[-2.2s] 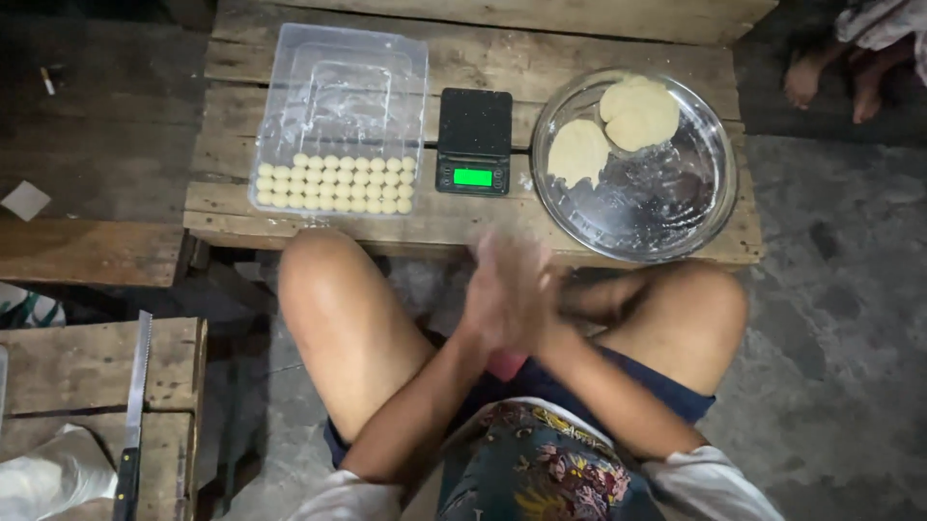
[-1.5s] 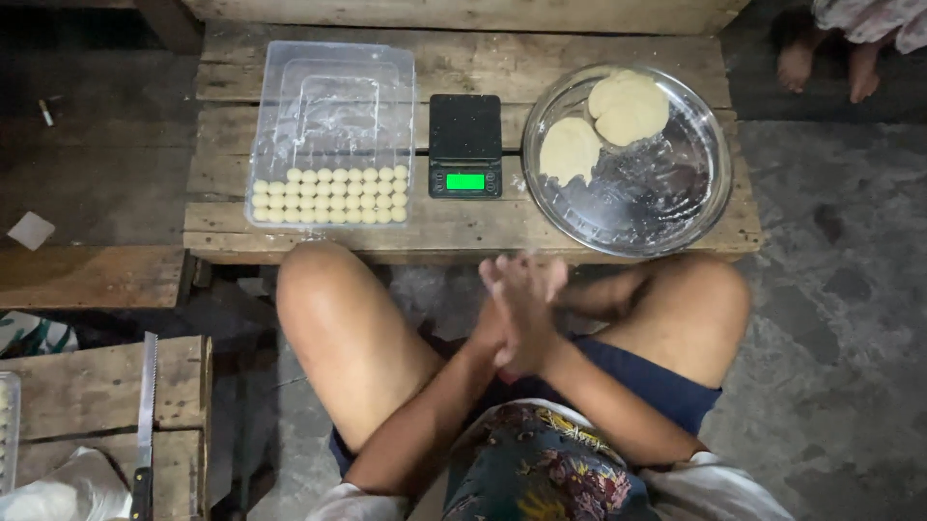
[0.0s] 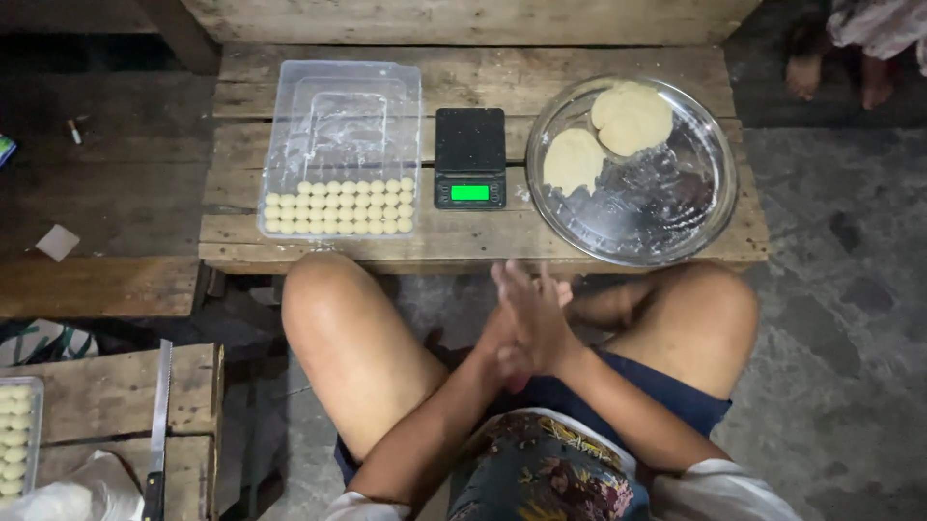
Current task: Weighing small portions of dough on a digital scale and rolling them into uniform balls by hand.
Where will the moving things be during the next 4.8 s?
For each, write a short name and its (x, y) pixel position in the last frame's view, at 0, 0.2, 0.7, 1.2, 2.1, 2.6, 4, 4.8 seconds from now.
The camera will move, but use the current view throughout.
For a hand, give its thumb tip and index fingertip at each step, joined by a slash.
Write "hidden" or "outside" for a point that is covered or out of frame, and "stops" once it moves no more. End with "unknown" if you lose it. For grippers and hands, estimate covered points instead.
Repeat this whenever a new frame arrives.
small round dough ball: hidden hidden (325, 176) (270, 172) (280, 180) (285, 185) stops
small dough portion: hidden hidden hidden hidden hidden hidden (610, 192) (511, 174)
left hand: (521, 289)/(543, 278) (507, 292)/(526, 283) (353, 182)/(342, 186) (277, 173)/(277, 172) (323, 192)/(293, 177) (484, 235)/(497, 208) (564, 242)/(567, 230) (513, 182)/(508, 171)
right hand: (494, 349)/(504, 280) (511, 308)/(531, 247) (558, 258)/(599, 220) (544, 259)/(574, 223) (550, 251)/(572, 218) (584, 191)/(591, 185) (627, 194)/(620, 181) (578, 210)/(610, 176)

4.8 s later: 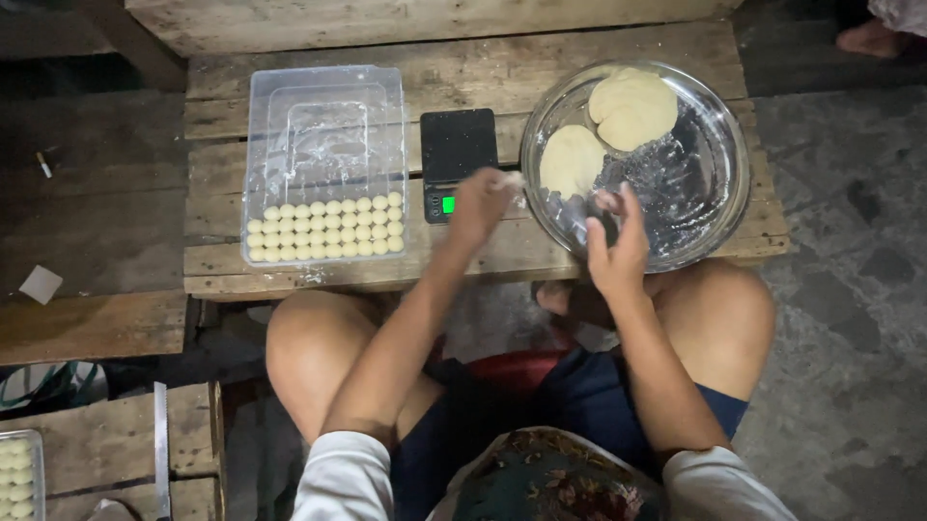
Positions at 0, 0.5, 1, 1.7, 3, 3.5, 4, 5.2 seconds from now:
small dough portion: (511, 182) hidden hidden (449, 164) (444, 168) stops
left hand: (514, 192)/(508, 181) (447, 156)/(446, 139) (462, 146)/(471, 127) (417, 190)/(412, 148) (398, 177)/(407, 162) (408, 180)/(416, 160) (424, 187)/(431, 163) (427, 187)/(434, 166)
right hand: (588, 224)/(621, 187) (583, 219)/(596, 197) (575, 203)/(587, 193) (586, 199)/(591, 196) (450, 163)/(456, 165) (547, 169)/(557, 159) (575, 193)/(577, 189) (600, 163)/(591, 168)

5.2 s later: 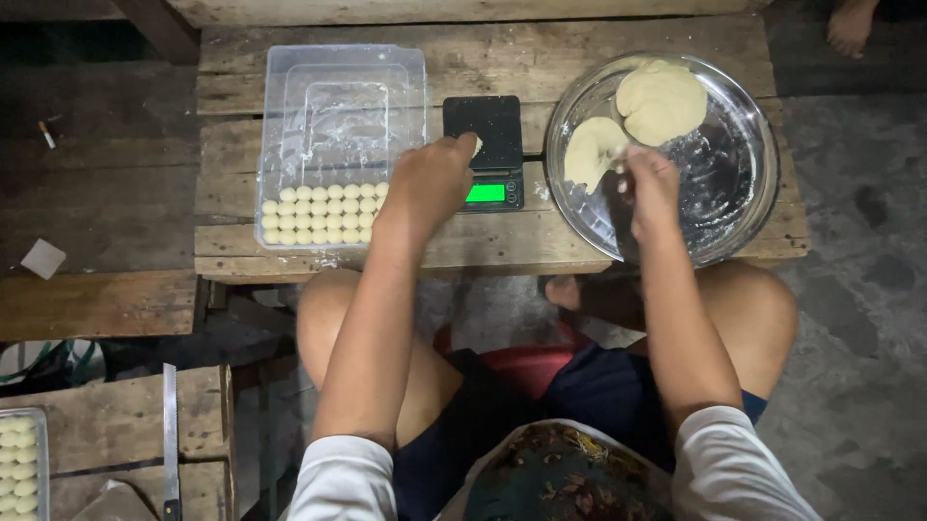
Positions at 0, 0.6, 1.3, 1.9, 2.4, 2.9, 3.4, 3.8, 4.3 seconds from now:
right hand: (634, 152)/(624, 157) (484, 182)/(492, 137) (479, 136)/(485, 130) (599, 181)/(601, 168) (602, 183)/(604, 180) (601, 163)/(597, 154) (471, 173)/(475, 145) (479, 145)/(479, 141) (486, 149)/(494, 140)

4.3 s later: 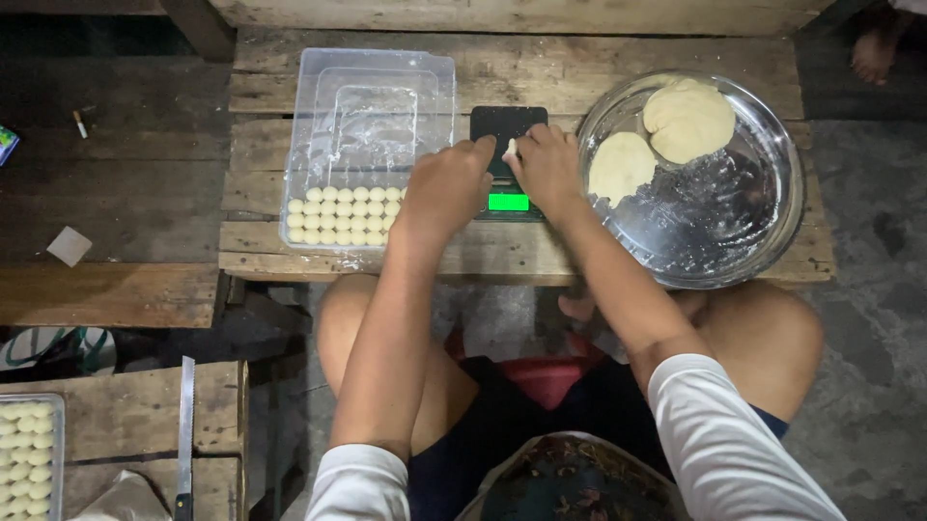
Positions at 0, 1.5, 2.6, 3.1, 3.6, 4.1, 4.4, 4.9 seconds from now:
right hand: (508, 158)/(517, 149) (520, 144)/(536, 141) (616, 194)/(625, 184) (629, 170)/(626, 162) (524, 151)/(526, 154) (514, 144)/(526, 143) (582, 166)/(587, 155) (618, 191)/(628, 175)

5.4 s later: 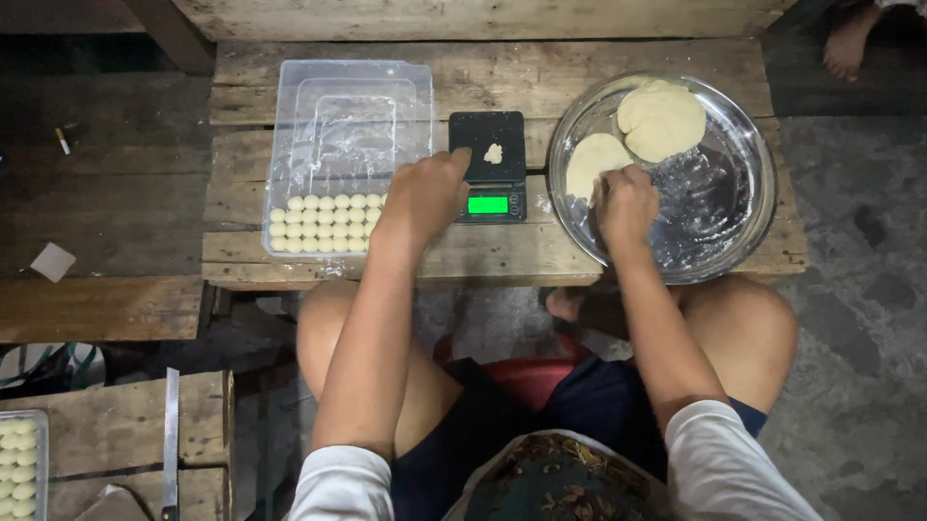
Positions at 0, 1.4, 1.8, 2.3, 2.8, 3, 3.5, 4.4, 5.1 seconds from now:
left hand: (458, 187)/(462, 163) (446, 182)/(460, 170) (448, 186)/(460, 173) (447, 196)/(454, 174) (446, 201)/(452, 175) (447, 200)/(452, 174) (446, 197)/(451, 172) stops
right hand: (599, 183)/(604, 180) (490, 156)/(493, 150) (553, 161)/(553, 152) (608, 228)/(619, 218) (588, 202)/(596, 200) (592, 203)/(598, 201) (608, 195)/(616, 197) (499, 161)/(498, 153) (581, 174)/(586, 167)

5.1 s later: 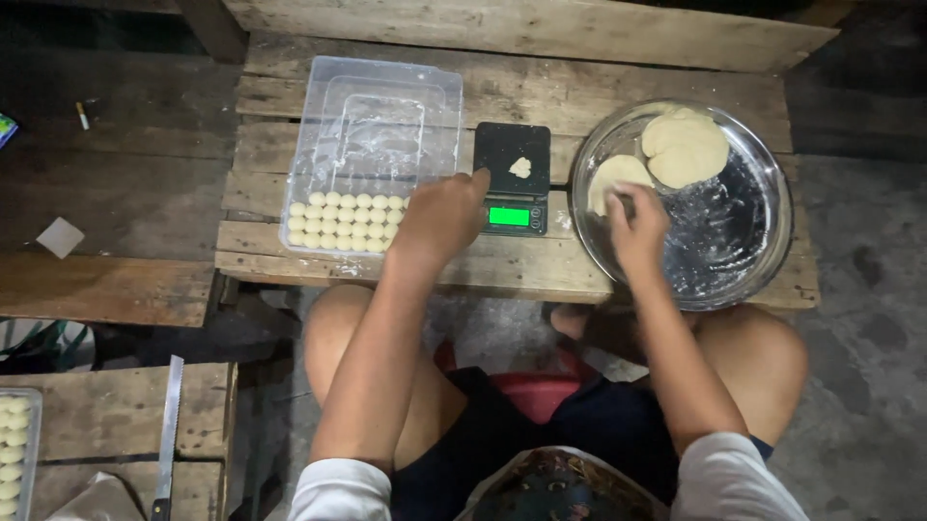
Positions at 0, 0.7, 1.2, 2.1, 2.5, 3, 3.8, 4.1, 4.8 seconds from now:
small dough portion: (520, 168) (520, 168) (520, 168) (556, 306) hidden hidden hidden hidden hidden
left hand: (468, 206)/(478, 183) (473, 206)/(478, 188) (474, 207)/(478, 184) (552, 258)/(567, 265) (541, 371)/(563, 286) (521, 286)/(557, 297) (505, 265)/(564, 262) (515, 266)/(571, 258) (534, 315)/(557, 298)
right hand: (606, 196)/(611, 190) (619, 253)/(628, 245) (521, 182)/(535, 152) (563, 317)/(591, 270) (561, 356)/(593, 269) (529, 425)/(543, 291) (525, 410)/(545, 302) (524, 356)/(553, 282) (576, 362)/(596, 288)

